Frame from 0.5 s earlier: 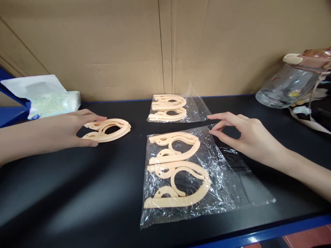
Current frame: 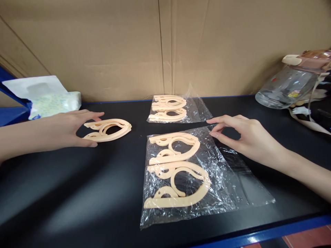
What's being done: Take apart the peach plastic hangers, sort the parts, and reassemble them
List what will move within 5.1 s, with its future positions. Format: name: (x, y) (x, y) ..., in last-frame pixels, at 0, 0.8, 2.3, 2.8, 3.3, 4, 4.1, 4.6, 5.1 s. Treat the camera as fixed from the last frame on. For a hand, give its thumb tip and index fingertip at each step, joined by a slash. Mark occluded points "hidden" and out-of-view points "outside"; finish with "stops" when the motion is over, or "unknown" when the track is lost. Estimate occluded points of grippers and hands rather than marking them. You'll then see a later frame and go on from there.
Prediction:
peach folding hanger: (124, 133) (161, 145) hidden (231, 165) (210, 174) (181, 187) (181, 188) (179, 187) (178, 186)
right hand: (215, 133)/(208, 125) (208, 158)/(202, 138) unknown

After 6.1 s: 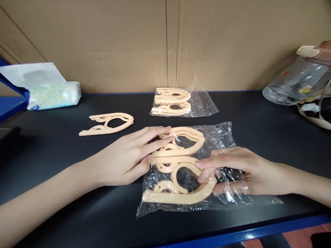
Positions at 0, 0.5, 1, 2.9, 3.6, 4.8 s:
peach folding hanger: (108, 124) (108, 124) (108, 124) (108, 124) (108, 124) (120, 109)
left hand: (151, 155)/(177, 140) (152, 156)/(176, 139) (152, 156)/(176, 139) (150, 154)/(174, 138) (148, 143)/(166, 125) (120, 118)/(116, 99)
right hand: (218, 195)/(191, 167) (214, 193)/(191, 154) (212, 201)/(192, 150) (217, 177)/(191, 178) (221, 176)/(207, 159) (223, 134)/(214, 115)

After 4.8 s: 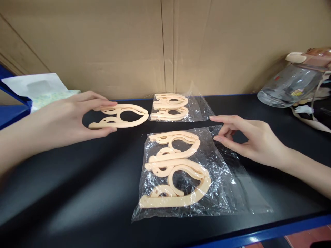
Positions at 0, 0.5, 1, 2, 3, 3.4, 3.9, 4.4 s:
peach folding hanger: (120, 116) (181, 150) (190, 164) (248, 157) (201, 157) (186, 161) (183, 162) (180, 161)
left hand: (120, 125)/(116, 106) (165, 160)/(170, 134) (178, 178)/(184, 146) (154, 152)/(166, 139) (161, 194)/(176, 148) unknown
right hand: (219, 138)/(209, 121) (205, 171)/(203, 136) (204, 177)/(198, 154) (263, 158)/(231, 118) (225, 163)/(208, 121) (216, 163)/(199, 126) (213, 162)/(195, 132) (215, 152)/(202, 125)

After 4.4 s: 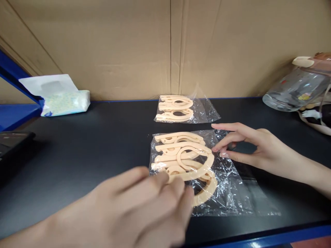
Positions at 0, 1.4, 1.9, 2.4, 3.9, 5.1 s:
clear plastic bag: (202, 174) (202, 174) (202, 174) (197, 172) (193, 175) (191, 173)
left hand: (134, 239)/(146, 221) (174, 172)/(187, 149) (174, 189)/(187, 147) (207, 239)/(215, 173) (225, 228)/(222, 229) (209, 205)/(224, 187)
right hand: (222, 153)/(209, 126) (222, 168)/(205, 155) (232, 139)/(219, 126) (227, 138)/(220, 134) (198, 136)/(199, 127) (199, 155)/(199, 139)

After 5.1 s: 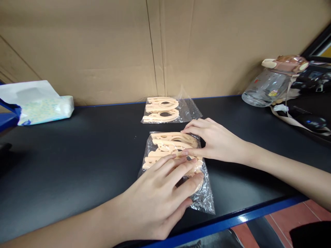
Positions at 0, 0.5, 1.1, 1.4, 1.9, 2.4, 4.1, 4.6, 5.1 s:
clear plastic bag: (177, 170) (177, 169) (185, 168) (209, 152) (246, 127) (179, 97) (165, 106) stops
bunch of peach folding hangers: (173, 158) (173, 158) (183, 158) (205, 147) (243, 126) (178, 98) (164, 107) stops
left hand: (188, 196)/(202, 179) (190, 197)/(202, 179) (195, 198)/(213, 184) (217, 167)/(229, 150) (191, 105)/(190, 109) (163, 116)/(167, 115) (158, 126)/(146, 105) (175, 154)/(171, 135) (172, 158)/(172, 139)
right hand: (182, 152)/(183, 137) (180, 154)/(182, 138) (189, 159)/(184, 144) (210, 140)/(194, 130) (248, 112)/(232, 107) (186, 91)/(180, 88) (194, 159)/(183, 155) unknown

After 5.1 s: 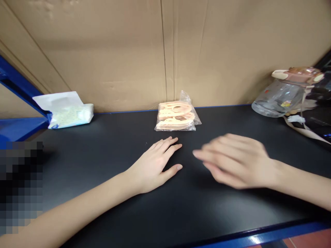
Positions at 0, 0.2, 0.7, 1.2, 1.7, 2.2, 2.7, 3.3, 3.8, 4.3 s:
clear plastic bag: (176, 115) (176, 115) (176, 115) (176, 115) (176, 115) (176, 115) (176, 114) (187, 135) (191, 149) (188, 161)
bunch of peach folding hangers: (175, 116) (175, 116) (175, 116) (175, 116) (175, 116) (175, 116) (174, 115) (184, 135) (181, 155) (182, 164)
left hand: (182, 166)/(182, 146) (180, 161)/(175, 141) stops
right hand: (226, 207)/(210, 190) (190, 151)/(182, 134) (193, 164)/(183, 142) (194, 164)/(185, 142) (193, 164)/(185, 142) (197, 129)/(195, 126) (180, 112)/(184, 101) (208, 116)/(203, 118) (226, 126)/(226, 130) (211, 149)/(198, 144)

